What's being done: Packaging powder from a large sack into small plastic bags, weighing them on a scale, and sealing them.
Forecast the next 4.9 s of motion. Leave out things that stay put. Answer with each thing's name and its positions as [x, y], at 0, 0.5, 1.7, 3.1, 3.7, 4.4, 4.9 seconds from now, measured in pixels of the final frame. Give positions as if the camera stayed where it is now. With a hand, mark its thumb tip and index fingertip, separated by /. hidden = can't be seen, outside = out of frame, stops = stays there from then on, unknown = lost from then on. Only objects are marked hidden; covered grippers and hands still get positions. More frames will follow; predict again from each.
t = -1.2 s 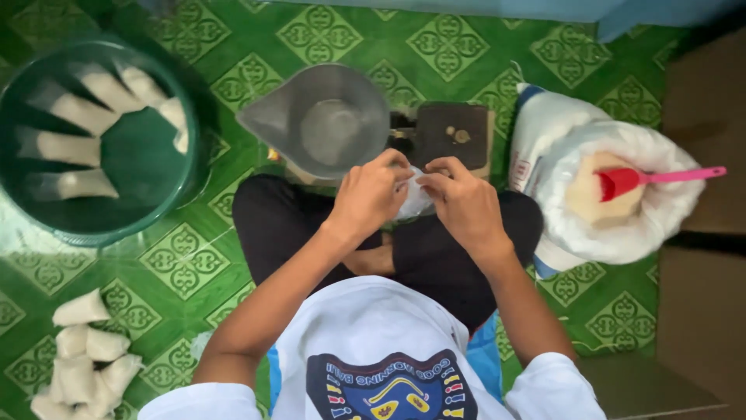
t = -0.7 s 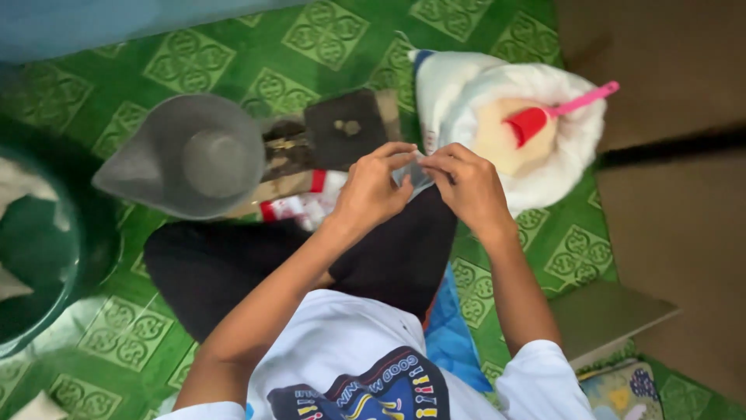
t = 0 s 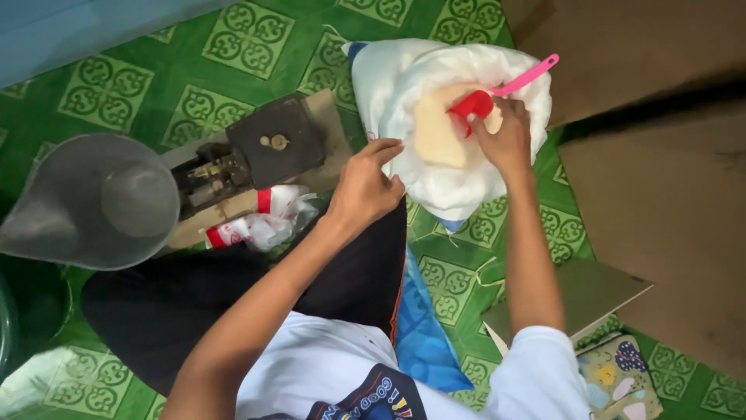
small clear plastic bag: [399, 168] [400, 156] [429, 127] [443, 127] [445, 126] [447, 125] [395, 154]
red plastic cup: [471, 111] [470, 110] [495, 111] [478, 106] [477, 99] [512, 102] [477, 133]
left hand: [393, 178]/[402, 150] [392, 165]/[402, 140] [430, 140]/[431, 108] [453, 147]/[443, 107] [453, 138]/[452, 119] [444, 147]/[439, 97] [397, 180]/[397, 130]
right hand: [471, 117]/[494, 100] [460, 126]/[486, 97] [503, 110]/[521, 118] [441, 115]/[514, 101] [433, 110]/[514, 88] [508, 96]/[547, 109] [463, 134]/[511, 128]

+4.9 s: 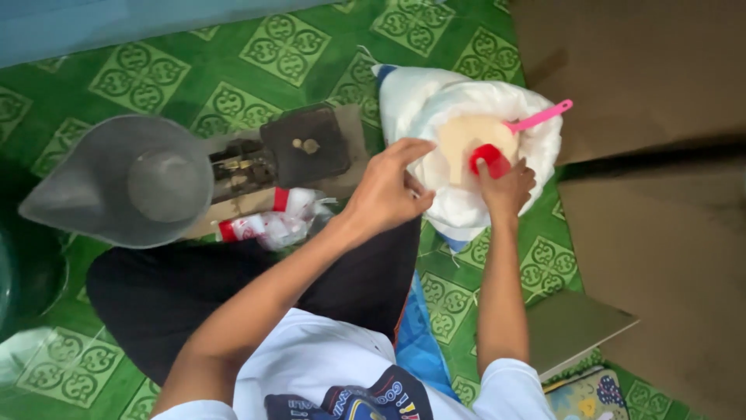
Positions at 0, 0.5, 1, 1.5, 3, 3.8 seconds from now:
small clear plastic bag: [429, 170] [303, 261] [174, 327] [133, 348] [180, 342] [257, 302]
orange and yellow lighter: hidden hidden [96, 224] [81, 221] [96, 301] [449, 374]
left hand: [428, 194]/[433, 149] [309, 283]/[298, 241] [181, 344]/[162, 312] [141, 366]/[127, 334] [186, 372]/[171, 338] [262, 329]/[254, 291]
right hand: [479, 161]/[522, 161] [336, 219]/[341, 202] [189, 273]/[190, 270] [136, 230]/[149, 224] [186, 301]/[203, 278] [447, 382]/[467, 382]

